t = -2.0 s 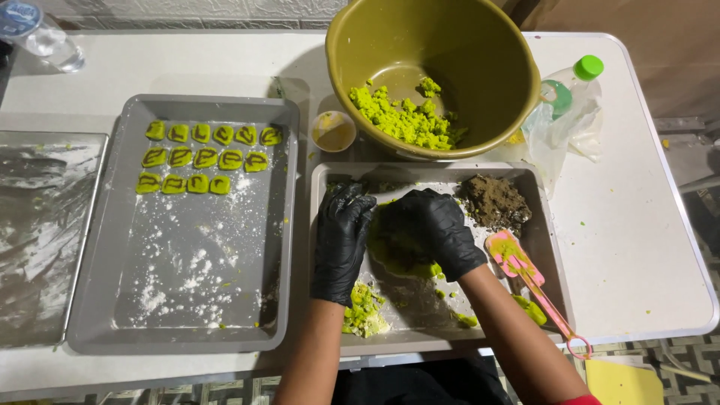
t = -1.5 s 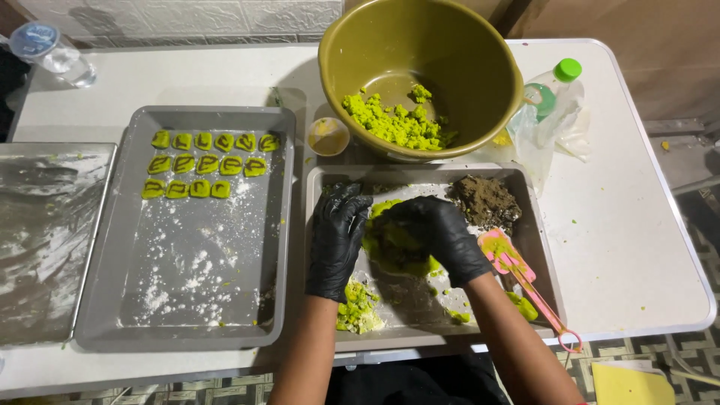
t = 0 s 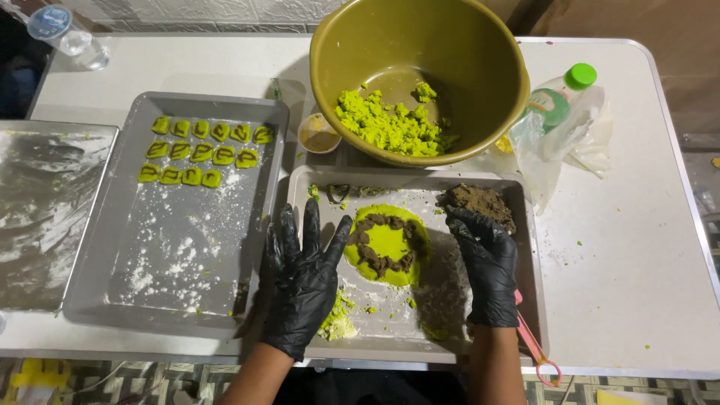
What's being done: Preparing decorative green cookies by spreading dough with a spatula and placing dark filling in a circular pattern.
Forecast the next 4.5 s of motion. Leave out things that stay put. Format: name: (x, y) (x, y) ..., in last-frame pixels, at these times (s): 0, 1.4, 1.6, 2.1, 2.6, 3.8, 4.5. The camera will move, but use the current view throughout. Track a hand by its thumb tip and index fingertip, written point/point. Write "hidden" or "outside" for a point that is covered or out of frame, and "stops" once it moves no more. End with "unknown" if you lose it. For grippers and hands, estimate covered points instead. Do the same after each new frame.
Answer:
left hand: (318, 268)/(349, 220) (344, 246)/(371, 218) (349, 236)/(375, 206) (345, 231)/(381, 204) (347, 240)/(384, 213) (379, 235)/(406, 211) (393, 238)/(418, 215)

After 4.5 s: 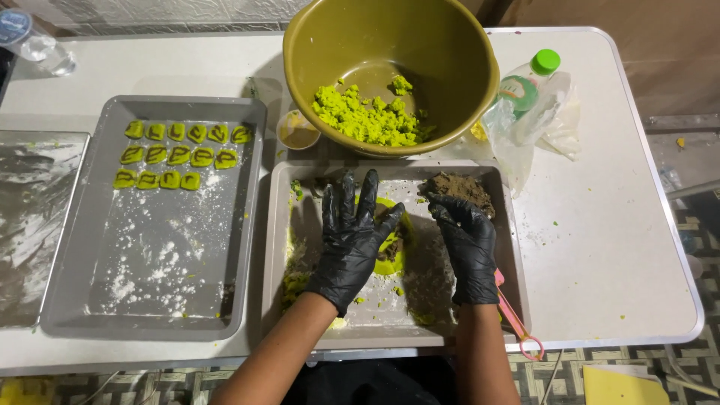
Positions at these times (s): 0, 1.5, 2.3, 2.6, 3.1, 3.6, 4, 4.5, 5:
left hand: (378, 230)/(401, 205) (297, 185)/(286, 157) (302, 198)/(294, 166) stops
right hand: (431, 210)/(434, 199) (409, 235)/(416, 217) (418, 245)/(423, 233) (419, 244)/(424, 234) (403, 259)/(411, 240) (402, 254)/(414, 243) (394, 260)/(403, 241) (390, 253)/(400, 242) (372, 257)/(383, 246)

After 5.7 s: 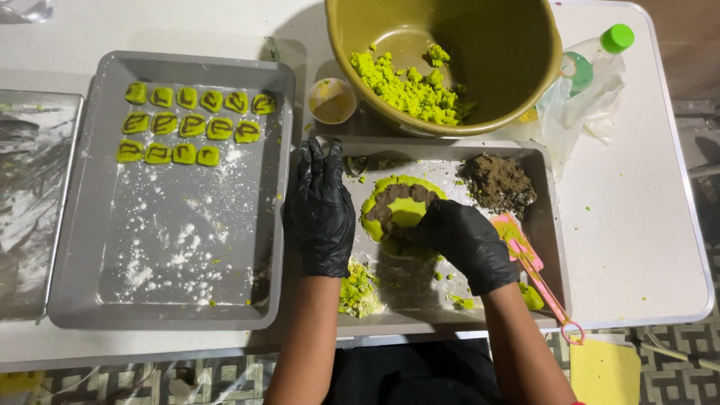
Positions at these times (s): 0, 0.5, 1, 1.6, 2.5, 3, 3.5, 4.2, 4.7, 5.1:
right hand: (402, 238)/(418, 227) (386, 238)/(401, 221) (385, 228)/(399, 210) (384, 223)/(396, 205) (375, 245)/(393, 222) (378, 236)/(391, 208) (375, 227)/(386, 195) (405, 219)/(412, 179) (402, 232)/(418, 201) (403, 235)/(419, 196)

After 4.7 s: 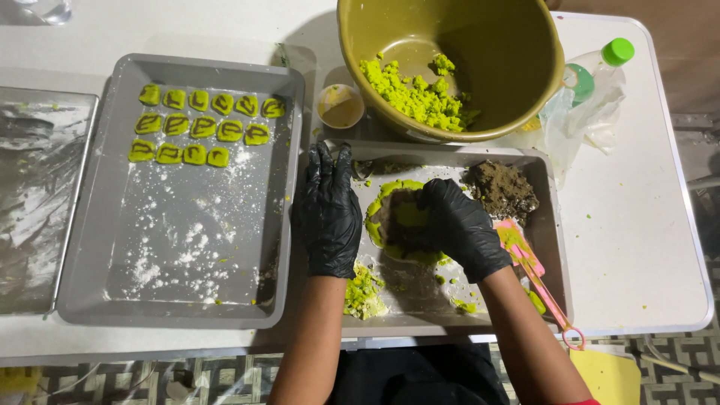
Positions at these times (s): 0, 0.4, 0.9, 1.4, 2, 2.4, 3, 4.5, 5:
right hand: (406, 236)/(423, 205) (407, 239)/(423, 201) (435, 220)/(446, 198) (427, 237)/(444, 206) (421, 237)/(436, 201) (397, 241)/(416, 199) (398, 235)/(409, 195) (432, 225)/(433, 184) (440, 244)/(439, 194)

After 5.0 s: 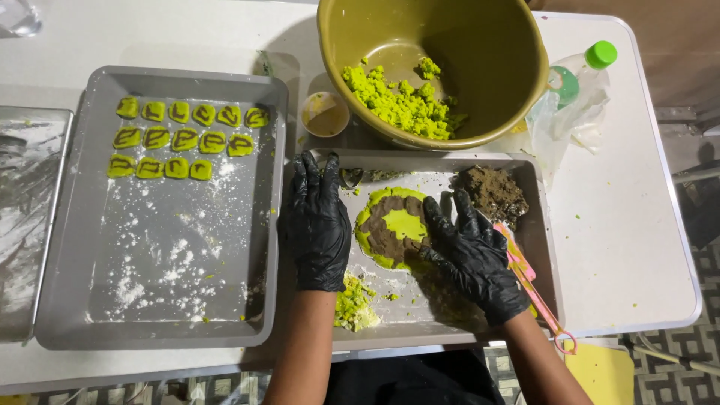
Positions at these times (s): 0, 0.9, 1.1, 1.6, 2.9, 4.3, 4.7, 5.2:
left hand: (336, 193)/(334, 156) (337, 194)/(333, 156) (337, 194)/(334, 156) (394, 222)/(390, 179) (352, 179)/(330, 146) (338, 177)/(328, 143) stops
right hand: (428, 251)/(426, 200) (418, 239)/(413, 191) (416, 240)/(412, 193) (526, 205)/(511, 167) (432, 272)/(437, 247) (400, 302)/(400, 251) (382, 292)/(380, 244) (372, 290)/(367, 240)

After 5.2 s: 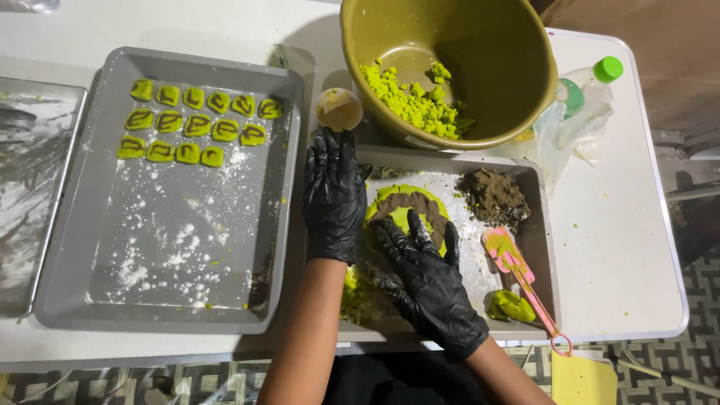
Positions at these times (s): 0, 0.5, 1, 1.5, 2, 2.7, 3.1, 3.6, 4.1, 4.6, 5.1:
pink spatula: (521, 280) (521, 280) (521, 280) (521, 280) (521, 280) (521, 280) (542, 272) (532, 280) (509, 235) (490, 215) (461, 195)
left hand: (352, 170)/(344, 136) (354, 170)/(348, 138) (356, 168)/(348, 138) (356, 168)/(350, 138) (361, 172)/(355, 140) (426, 208)/(439, 185) (409, 192)/(423, 170) (395, 200)/(414, 180) (396, 200)/(405, 178) (395, 202)/(402, 181) (399, 194)/(402, 168)
right hand: (380, 284)/(377, 234) (376, 279)/(370, 231) (389, 250)/(384, 203) (440, 221)/(422, 194) (444, 226)/(443, 196) (509, 288)/(514, 265) (542, 274)/(538, 270) (534, 267)/(526, 286) (502, 250)/(507, 210) (481, 217)/(488, 204) (459, 189)/(466, 181)

